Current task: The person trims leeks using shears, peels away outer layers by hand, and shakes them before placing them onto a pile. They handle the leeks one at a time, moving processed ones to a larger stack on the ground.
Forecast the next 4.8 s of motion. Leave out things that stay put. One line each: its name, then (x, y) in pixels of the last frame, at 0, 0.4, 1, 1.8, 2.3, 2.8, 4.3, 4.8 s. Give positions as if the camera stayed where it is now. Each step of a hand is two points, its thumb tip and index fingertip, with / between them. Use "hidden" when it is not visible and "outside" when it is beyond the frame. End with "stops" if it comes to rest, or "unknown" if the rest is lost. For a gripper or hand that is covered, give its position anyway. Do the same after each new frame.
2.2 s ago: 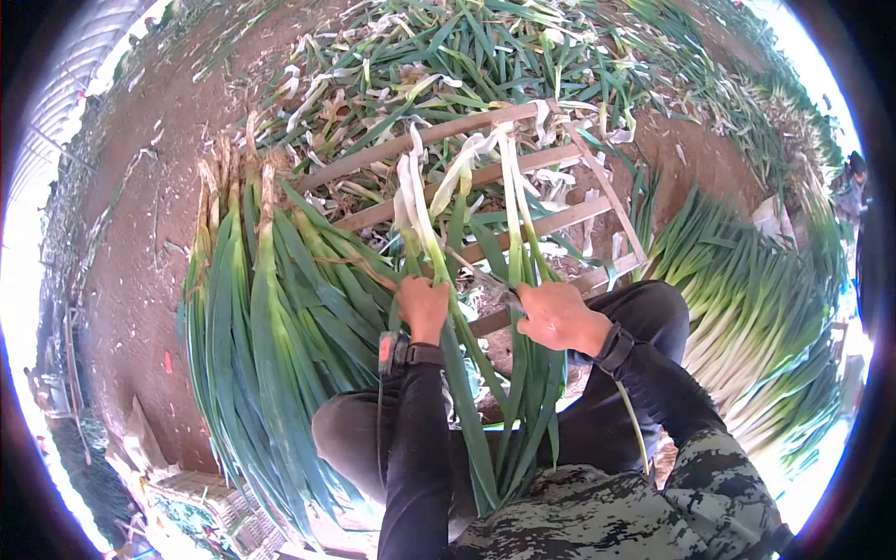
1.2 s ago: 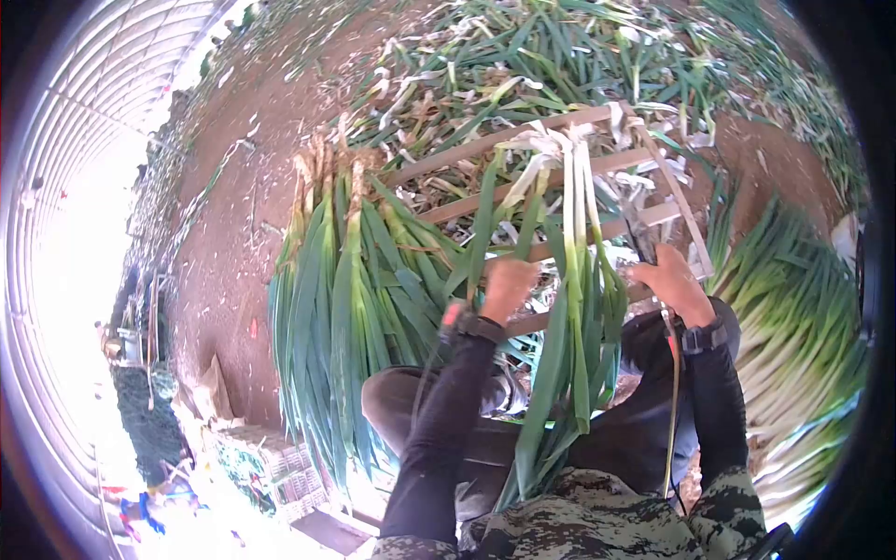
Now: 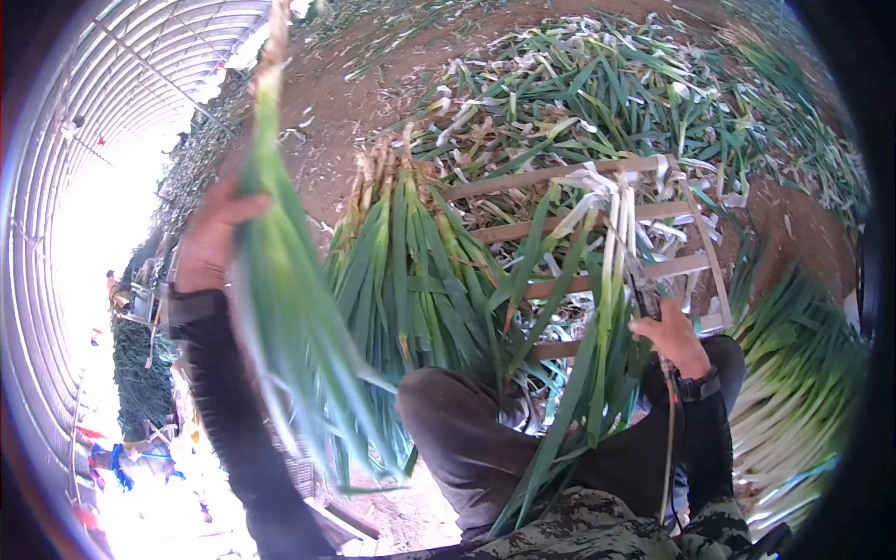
metal trimming tool with hose: (643, 291) (607, 346) (579, 361) (555, 263) (557, 259) (584, 315) (631, 288) (608, 286)
large leafy leek: (273, 217) (514, 312) (539, 325) (545, 326) (539, 315) (539, 319) (597, 311) (597, 311)
long green leek: hidden hidden hidden hidden hidden hidden (399, 232) (381, 229)
left hand: (274, 200)/(280, 178) (501, 298)/(507, 290) (525, 306)/(525, 308) (515, 299)/(523, 306) (526, 293)/(516, 291) (543, 307)/(545, 305) (485, 252)/(480, 248) (385, 239)/(380, 233)
right hand: (637, 323)/(643, 319) (603, 383)/(617, 377) (584, 395)/(604, 390) (563, 285)/(572, 286) (566, 281)/(577, 280) (590, 346)/(608, 344) (629, 321)/(644, 315) (609, 320)/(621, 312)

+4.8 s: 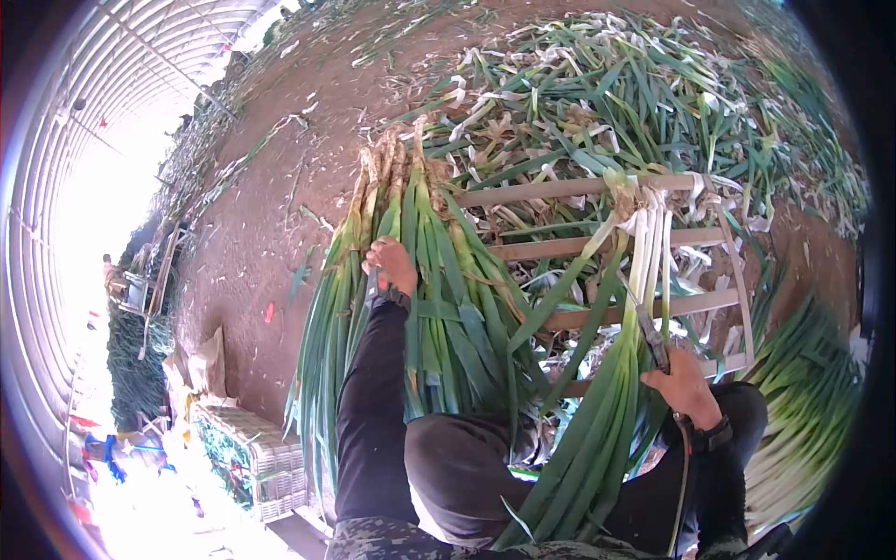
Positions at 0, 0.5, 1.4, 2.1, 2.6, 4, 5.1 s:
metal trimming tool with hose: (651, 337) (652, 346) (630, 420) (611, 385) (613, 386) (618, 385) (605, 374)
long green leek: (388, 245) (382, 279) (569, 373) (561, 362) (564, 366) (566, 376) (567, 373)
left hand: (392, 254)/(386, 247) (379, 298)/(376, 294) (568, 374)/(565, 358) (557, 376)/(548, 340) (563, 378)/(563, 349) (558, 378)/(561, 354) (560, 380)/(566, 356)
right hand: (649, 377)/(660, 366) (647, 384)/(660, 370) (623, 458)/(639, 458) (610, 424)/(631, 423) (617, 421)/(637, 423) (617, 422)/(636, 425) (606, 407)/(620, 408)

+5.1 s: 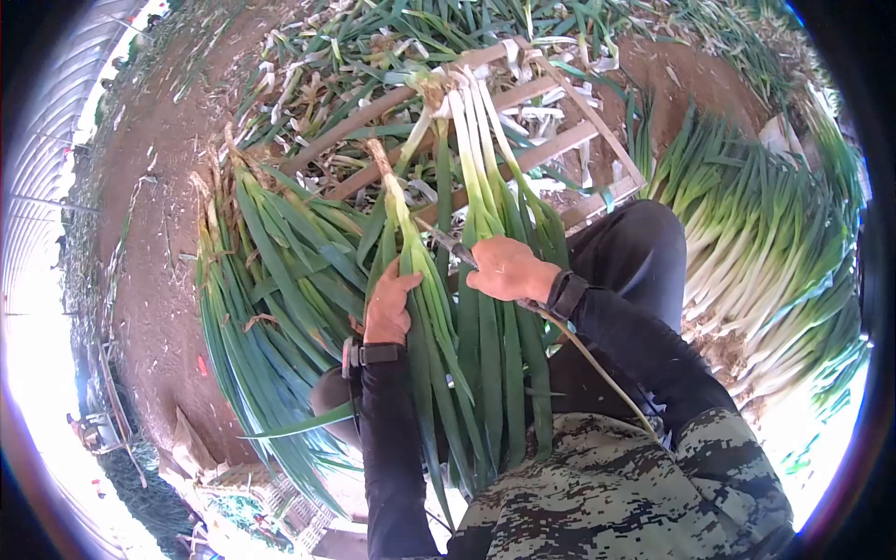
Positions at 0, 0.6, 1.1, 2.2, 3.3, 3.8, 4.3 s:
metal trimming tool with hose: (456, 249) (413, 192) (387, 153) (479, 172) (438, 165) (556, 121) (538, 135)
long green leek: (417, 266) (408, 249) (408, 250) (385, 233) (414, 271) (384, 135) (491, 217)
left hand: (420, 276)/(420, 252) (415, 274)/(407, 247) (419, 276)/(410, 247) (373, 244)/(380, 211) (405, 283)/(413, 250) (378, 136)/(360, 96) (489, 227)/(479, 204)
right hand: (474, 280)/(493, 275) (431, 222)/(445, 220) (398, 169)/(411, 166) (499, 216)/(521, 207) (448, 188)/(465, 182) (564, 155)/(577, 158) (542, 174)/(558, 169)

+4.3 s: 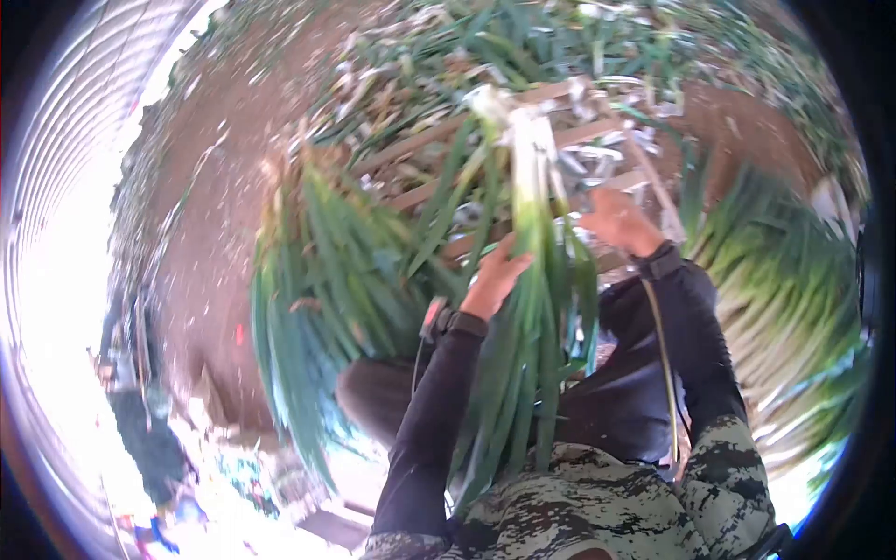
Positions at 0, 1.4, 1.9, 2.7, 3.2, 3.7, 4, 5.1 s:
metal trimming tool with hose: (582, 182) (514, 191) (535, 200) (526, 299) (491, 285) (459, 238) (447, 221) (447, 225)
long green leek: (529, 252) (493, 214) hidden hidden hidden hidden hidden hidden
leek with broken leaves: hidden (319, 193) (260, 213) (469, 288) (461, 282) (457, 273) (455, 271) (450, 278)
left hand: (526, 261)/(521, 238) (328, 197)/(313, 195) (246, 201)/(258, 203) (461, 285)/(463, 281) (452, 281)/(462, 283) (454, 283)/(462, 283) (453, 281)/(459, 279) (449, 289)/(455, 287)
right hand: (581, 220)/(598, 216) (530, 227)/(532, 203) (549, 230)/(549, 209) (540, 343)/(556, 328) (515, 315)/(532, 304) (481, 254)/(491, 251) (469, 237)/(478, 236) (468, 239)/(477, 234)

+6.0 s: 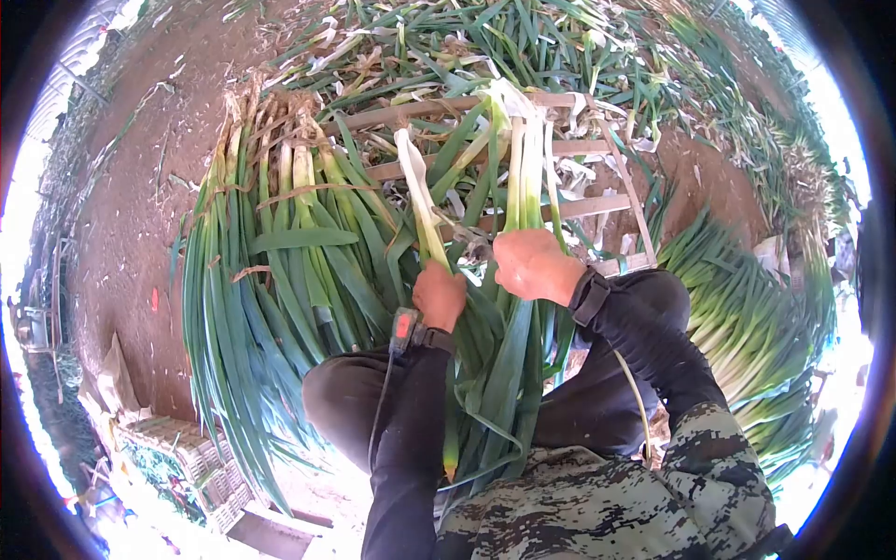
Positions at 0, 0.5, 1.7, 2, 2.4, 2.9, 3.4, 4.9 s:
metal trimming tool with hose: (476, 245) (478, 246) (611, 192) hidden hidden hidden hidden hidden
leek with broken leaves: (440, 273) (439, 269) (459, 274) (540, 272) (523, 226) hidden hidden hidden
bunch of peeled leeks: (526, 224) (526, 224) (526, 224) (526, 224) (526, 224) (531, 206) (533, 201) (494, 499)
clump of leek skins: hidden hidden hidden hidden (553, 100) (553, 97) (573, 91) (642, 338)
left hand: (458, 278)/(439, 273) (454, 265)/(438, 250) (461, 241)/(470, 237) (555, 258)/(553, 229) (529, 237)/(521, 237) (550, 190)/(532, 192) (543, 188)/(544, 191) (511, 514)/(506, 476)
right hand: (504, 273)/(516, 266) (511, 278)/(524, 273) (612, 226)/(620, 222) (623, 272)/(628, 261) (584, 232)/(590, 233) (550, 210)/(549, 222) (554, 208)/(554, 211) (581, 354)/(547, 341)

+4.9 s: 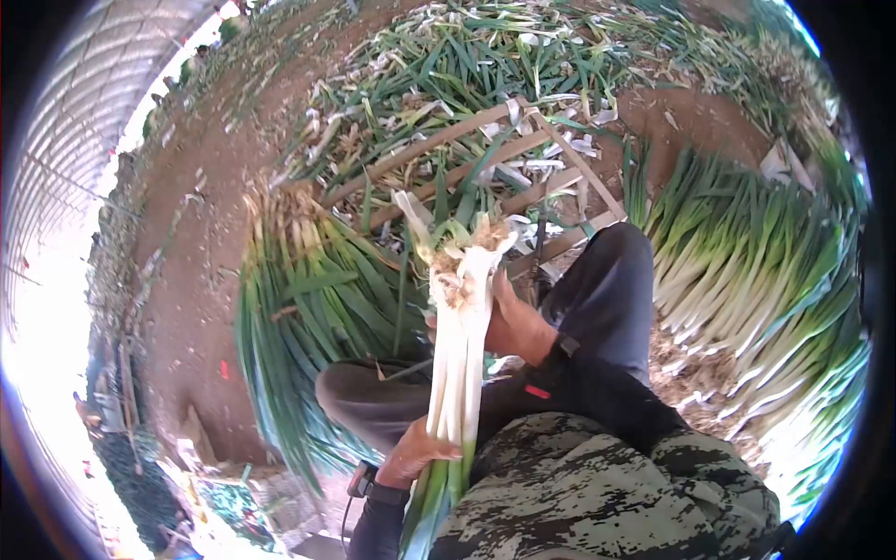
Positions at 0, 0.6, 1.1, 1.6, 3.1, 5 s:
bunch of peeled leeks: (449, 441) (448, 450) (456, 445) (463, 444) (463, 403) (800, 341)
clump of leek skins: (469, 255) (515, 183) (516, 243) (526, 187) hidden hidden
left hand: (459, 451)/(461, 421) (454, 457)/(461, 426) (466, 447)/(467, 416) (469, 452)/(468, 420) (431, 437)/(441, 415) (443, 299)/(446, 307)
right hand: (475, 295)/(444, 291) (487, 136)/(464, 150) (515, 248)/(497, 243) (519, 194)/(526, 186) (463, 393)/(427, 383) (793, 340)/(809, 353)

